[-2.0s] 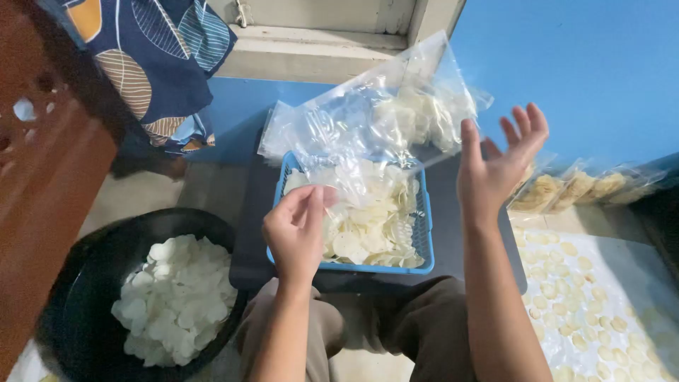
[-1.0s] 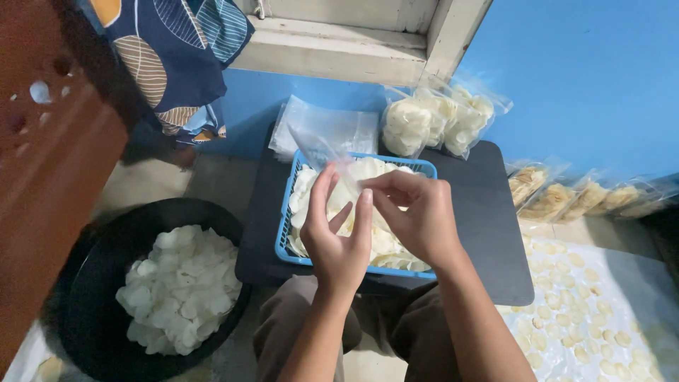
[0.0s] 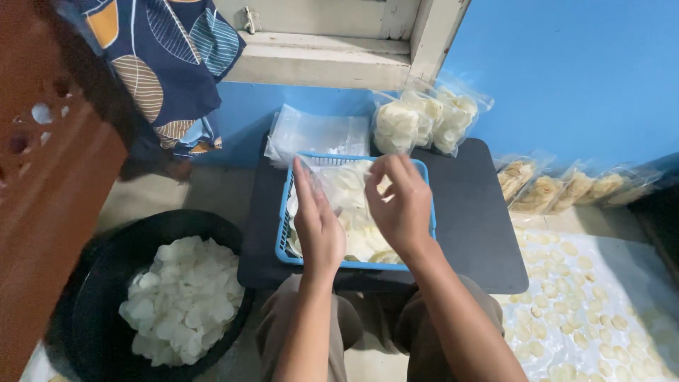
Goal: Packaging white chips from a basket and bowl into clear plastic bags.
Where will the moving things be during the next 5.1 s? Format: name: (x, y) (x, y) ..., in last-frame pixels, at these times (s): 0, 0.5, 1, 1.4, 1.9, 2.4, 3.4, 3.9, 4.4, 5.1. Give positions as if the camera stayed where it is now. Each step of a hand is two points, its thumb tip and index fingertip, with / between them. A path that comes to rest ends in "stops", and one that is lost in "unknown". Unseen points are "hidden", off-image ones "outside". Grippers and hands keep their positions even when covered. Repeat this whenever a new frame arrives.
clear plastic zip bag: (339, 186) (306, 178) (352, 169) (391, 172) (337, 202) (289, 189) (347, 205) (358, 210) (362, 201) (368, 195)
left hand: (319, 190)/(295, 157) (328, 185)/(292, 162) (364, 207)/(341, 173) (445, 265)/(360, 198) (365, 213)/(325, 208) (339, 203)/(329, 190) (380, 228)/(322, 157) (394, 243)/(332, 162) (400, 242)/(335, 154) (402, 229)/(338, 150)
right hand: (372, 175)/(373, 176) (345, 202)/(332, 182) (343, 188)/(334, 166) (353, 146)/(369, 129) (330, 220)/(320, 202) (350, 181)/(335, 177) (370, 187)/(375, 166) (360, 198)/(370, 185) (377, 186)/(373, 185) (431, 134)/(443, 117)

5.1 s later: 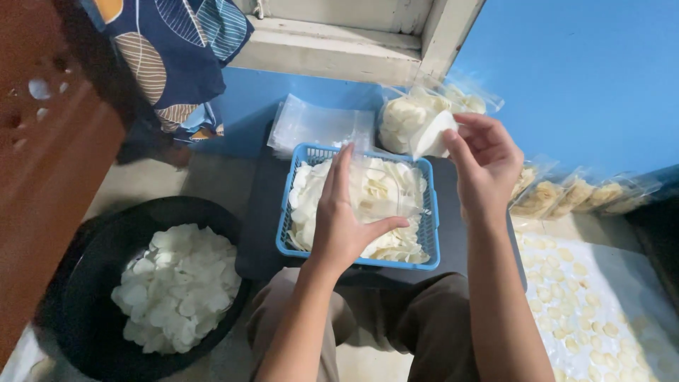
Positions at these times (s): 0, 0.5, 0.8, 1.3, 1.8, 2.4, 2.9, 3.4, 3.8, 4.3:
clear plastic zip bag: (380, 191) (368, 186) (369, 183) (354, 180) (356, 183) (381, 199) (346, 184) (332, 178) (318, 176) (321, 177)
left hand: (412, 227)/(352, 144) (412, 222)/(342, 140) (407, 217)/(336, 136) (396, 213)/(321, 135) (398, 214)/(321, 137) (416, 230)/(351, 150) (385, 190)/(304, 137) (371, 181)/(285, 139) (363, 183)/(270, 146) (370, 186)/(273, 145)
right hand: (447, 133)/(460, 117) (388, 164)/(396, 159) (411, 148)/(411, 144) (391, 219)/(391, 184) (377, 233)/(374, 207) (428, 134)/(449, 128) (433, 131)/(431, 117) (395, 165)/(374, 149) (367, 241)/(364, 222) (409, 191)/(408, 184)

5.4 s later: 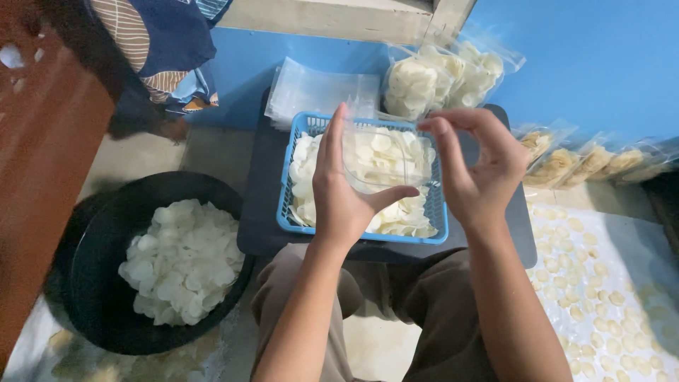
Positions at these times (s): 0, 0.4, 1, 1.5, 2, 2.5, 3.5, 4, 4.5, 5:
clear plastic zip bag: (384, 154) (338, 162) (334, 161) (333, 161) (355, 162) (387, 163) (343, 161) (330, 157) (333, 159) (365, 158)
left hand: (418, 192)/(341, 108) (371, 155)/(279, 114) (367, 157)/(280, 116) (373, 169)/(295, 126) (395, 187)/(319, 124) (419, 205)/(351, 121) (387, 175)/(303, 119) (372, 166)/(286, 119) (376, 173)/(295, 117) (406, 188)/(330, 115)
right hand: (433, 121)/(434, 118) (390, 202)/(362, 164) (388, 222)/(371, 142) (375, 205)/(389, 189) (402, 137)/(405, 139) (406, 143)/(413, 135) (372, 214)/(386, 199) (362, 213)/(368, 186) (389, 164)/(386, 153) (380, 156)/(377, 136)

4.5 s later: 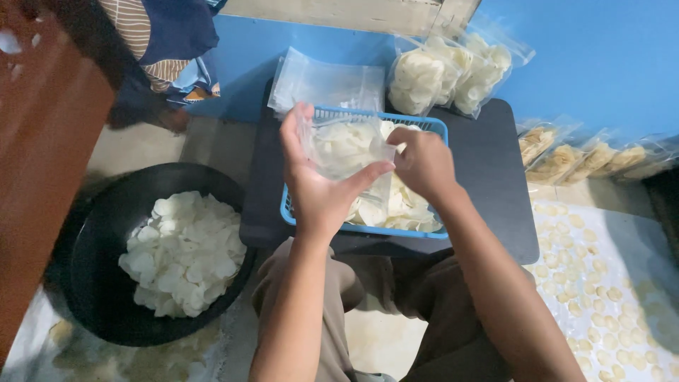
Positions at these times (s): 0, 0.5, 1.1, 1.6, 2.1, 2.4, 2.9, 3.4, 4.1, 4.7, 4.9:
clear plastic zip bag: (345, 151) (377, 150) (347, 150) (336, 143) (368, 150) (385, 150) (366, 150) (345, 146) (335, 144) stops
white chip: hidden hidden hidden hidden (433, 98) (408, 118) hidden hidden hidden hidden hidden
left hand: (389, 166)/(306, 108) (418, 182)/(342, 106) (388, 156)/(303, 108) (379, 151)/(280, 109) (410, 169)/(318, 107) (431, 176)/(345, 105) (410, 166)/(319, 107) (389, 156)/(298, 109) (382, 150)/(281, 108) stops
right hand: (396, 157)/(393, 146) (394, 149)/(392, 128) (404, 168)/(401, 158) (375, 202)/(385, 194) (441, 97)/(444, 90) (418, 118)/(422, 109) (418, 130)/(421, 129) (396, 188)/(398, 192) (389, 179)/(384, 178) (374, 212)/(388, 198) (387, 199)/(388, 199)

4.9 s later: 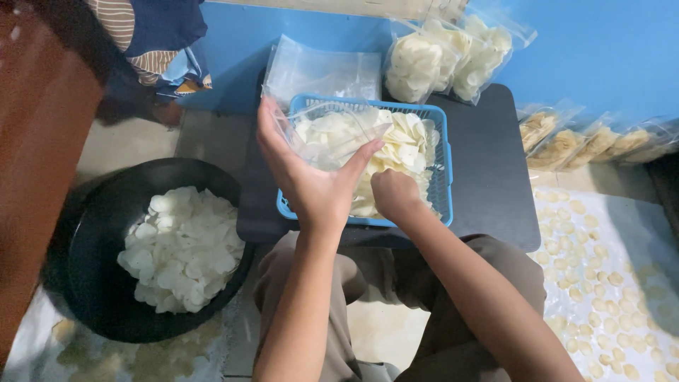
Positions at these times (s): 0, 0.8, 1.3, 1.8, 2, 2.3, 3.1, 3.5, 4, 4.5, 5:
clear plastic zip bag: (329, 133) (376, 135) (340, 113) (380, 85) (376, 85) (437, 81) (407, 114) (421, 148) (444, 156) (443, 153) (468, 154)
left hand: (376, 141)/(271, 101) (427, 158)/(339, 89) (330, 131)/(267, 94) (334, 118)/(353, 107) (325, 120)/(344, 103) (350, 122)/(350, 98) (300, 126)/(311, 113) (323, 121)/(333, 118) (300, 125)/(293, 113) (365, 143)/(350, 141) (380, 148)/(330, 140)
right hand: (385, 190)/(386, 191) (406, 128)/(407, 102) (397, 146)/(386, 144) (439, 98)/(439, 102) (437, 104)/(432, 106) (407, 140)/(424, 125) (495, 90)/(527, 27) (503, 174)/(498, 132) (475, 137)/(472, 122) (497, 132)/(483, 121) outside/(567, 95)

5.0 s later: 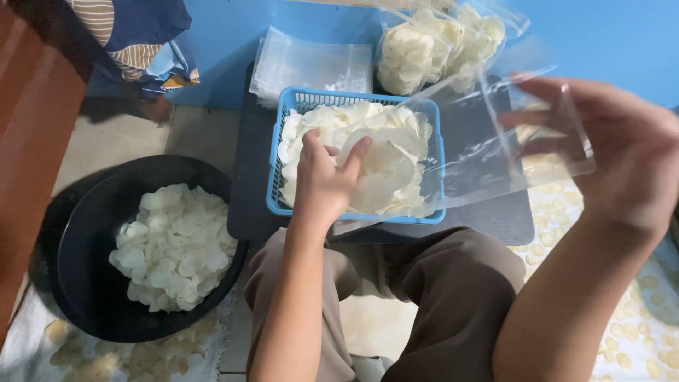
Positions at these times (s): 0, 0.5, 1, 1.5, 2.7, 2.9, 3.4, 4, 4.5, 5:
clear plastic zip bag: (456, 149) (494, 121) (485, 105) (470, 100) (478, 127) (444, 112) (445, 85) (424, 85) (421, 86) (408, 80)
left hand: (368, 142)/(318, 134) (377, 133)/(355, 133) (387, 143)/(381, 154) (379, 143)/(371, 149) (388, 151)/(402, 163) (368, 140)/(392, 136) (356, 138)/(378, 130) (345, 144)/(373, 120) (357, 138)/(360, 117) (390, 147)/(354, 130)
right hand: (673, 141)/(556, 87) (579, 185)/(593, 11) (562, 145)/(530, 17) (517, 98)/(493, 37) (485, 263)/(470, 50) (420, 182)/(436, 63) (504, 108)/(467, 73) (422, 144)/(439, 146) (424, 143)/(440, 133) (455, 120)/(474, 124)

